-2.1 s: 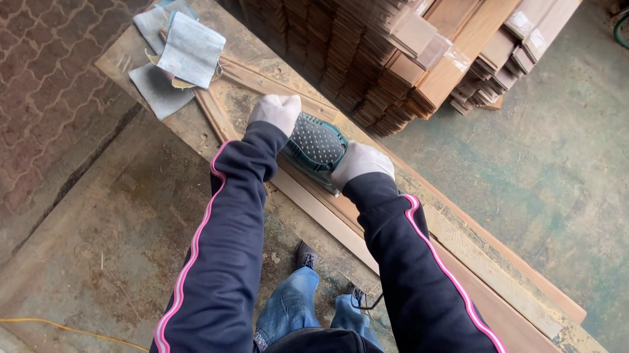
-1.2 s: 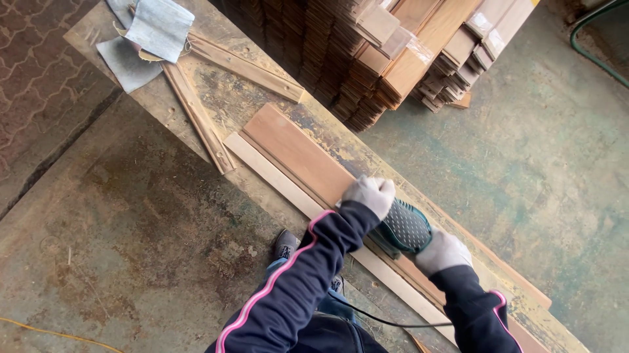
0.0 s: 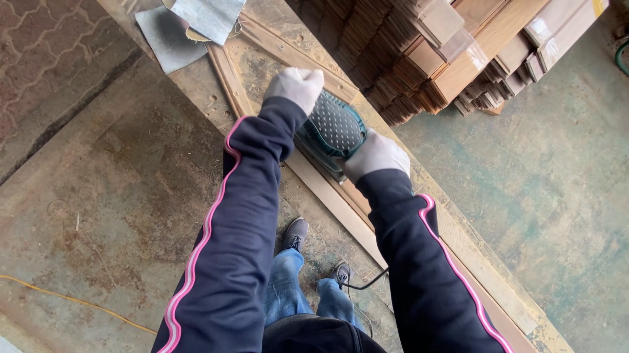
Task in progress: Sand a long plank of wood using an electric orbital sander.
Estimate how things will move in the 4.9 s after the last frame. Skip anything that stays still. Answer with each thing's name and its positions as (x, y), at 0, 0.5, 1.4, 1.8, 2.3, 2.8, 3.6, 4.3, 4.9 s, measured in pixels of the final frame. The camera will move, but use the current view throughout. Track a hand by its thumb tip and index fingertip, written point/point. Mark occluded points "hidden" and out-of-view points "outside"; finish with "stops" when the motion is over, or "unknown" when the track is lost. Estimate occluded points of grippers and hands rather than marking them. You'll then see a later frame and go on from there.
teal electric orbital sander: (332, 127) (357, 155) (509, 341) outside outside (516, 327) (469, 274) (472, 290) outside
left hand: (314, 73)/(311, 99) (341, 108)/(340, 118) (514, 301)/(505, 307) outside outside (513, 286)/(498, 285) (461, 229)/(449, 232) (460, 246)/(453, 249) outside
right hand: (334, 160)/(361, 145) (362, 185)/(382, 172) outside outside outside (528, 349)/(530, 332) (485, 305)/(492, 292) (507, 331)/(502, 322) outside

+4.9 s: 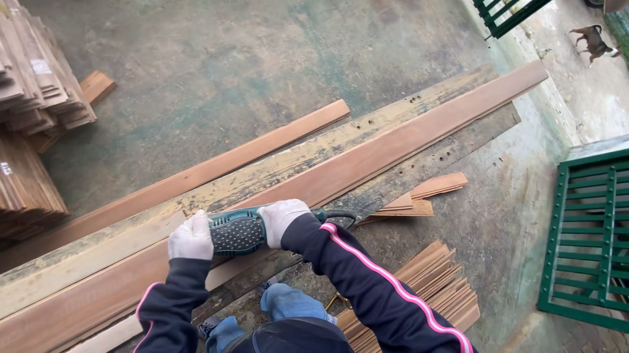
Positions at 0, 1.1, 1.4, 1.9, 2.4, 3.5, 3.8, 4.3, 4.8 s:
teal electric orbital sander: (236, 232) (315, 227) (268, 245) (143, 296) outside outside outside outside outside
left hand: (201, 213)/(209, 221) (276, 210)/(282, 220) (221, 231)/(233, 235) (66, 289)/(96, 283) outside outside outside outside unknown
right hand: (269, 230)/(267, 222) (333, 230)/(332, 215) (287, 247)/(287, 230) (157, 308)/(173, 273) outside/(58, 336) outside outside outside outside

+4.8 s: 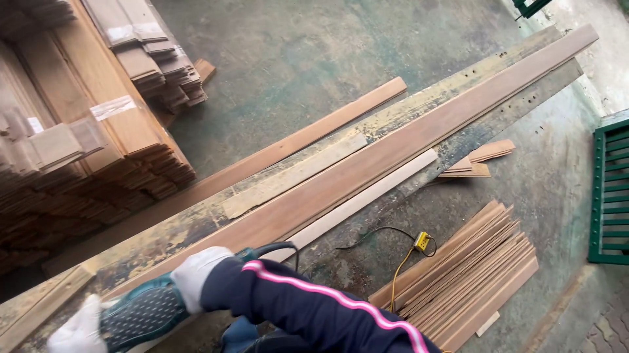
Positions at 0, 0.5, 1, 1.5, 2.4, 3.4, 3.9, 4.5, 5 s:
teal electric orbital sander: (145, 313) (353, 196) (360, 193) (337, 209) (268, 249) (206, 287) (179, 301) (139, 322) (97, 348)
right hand: (195, 305)/(196, 293) (383, 190)/(372, 182) (378, 194)/(367, 182) (358, 211)/(347, 196) (289, 247)/(288, 233) (231, 284)/(228, 265) (202, 300)/(198, 280) (170, 313)/(170, 297) (140, 331)/(145, 321)

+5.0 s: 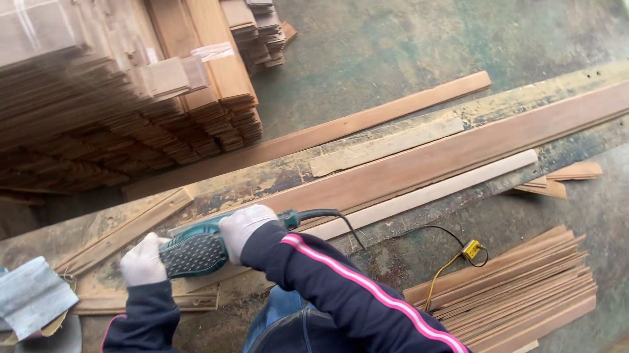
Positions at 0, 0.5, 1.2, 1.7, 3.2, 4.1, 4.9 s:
teal electric orbital sander: (195, 251) (222, 260) (480, 158) (457, 156) (420, 164) (375, 178) (332, 192)
left hand: (157, 241)/(167, 243) (175, 243)/(192, 253) (441, 143)/(441, 156) (419, 143)/(422, 155) (378, 152)/(382, 161) (329, 168)/(337, 175) (281, 185)/(292, 191)
right hand: (237, 244)/(239, 238) (278, 254)/(276, 245) (494, 162)/(486, 152) (472, 161)/(467, 152) (435, 170)/(434, 158) (392, 189)/(395, 170) (351, 203)/(357, 184)

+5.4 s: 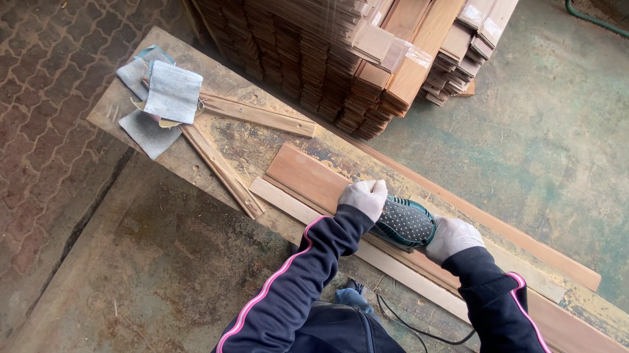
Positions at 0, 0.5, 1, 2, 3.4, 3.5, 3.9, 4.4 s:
teal electric orbital sander: (404, 223) (365, 199) (332, 179) (315, 187) outside outside outside outside
left hand: (382, 180)/(381, 195) (345, 158)/(343, 176) (310, 142)/(308, 161) unknown
right hand: (413, 242)/(428, 230) (376, 217)/(388, 206) (353, 198)/(361, 192) (331, 218)/(331, 208) outside outside outside outside

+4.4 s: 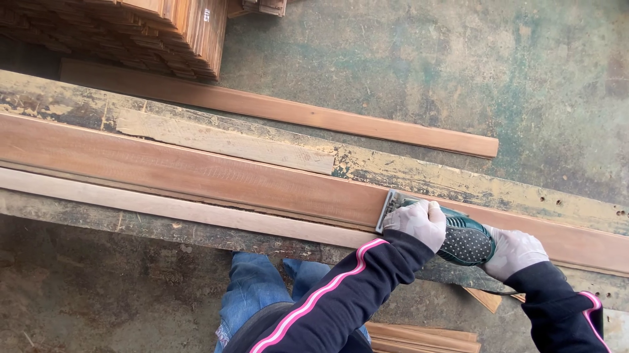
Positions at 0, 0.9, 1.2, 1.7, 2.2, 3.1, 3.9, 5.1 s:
teal electric orbital sander: (464, 239) (448, 232) (431, 226) (406, 219) (377, 213) (300, 213) (537, 253) (532, 249)
left hand: (434, 204)/(430, 216) (417, 199)/(413, 212) (401, 193)/(398, 206) (374, 187)/(371, 200) (343, 181)/(343, 196) (264, 184)/(273, 194) (501, 214)/(494, 224) (501, 218)/(493, 228)
right hand: (476, 256)/(480, 243) (462, 249)/(462, 233) (455, 239)/(452, 226) (439, 232)/(433, 218) (415, 226)/(407, 209) (348, 229)/(347, 222) (544, 266)/(543, 244) (546, 259)/(537, 236)

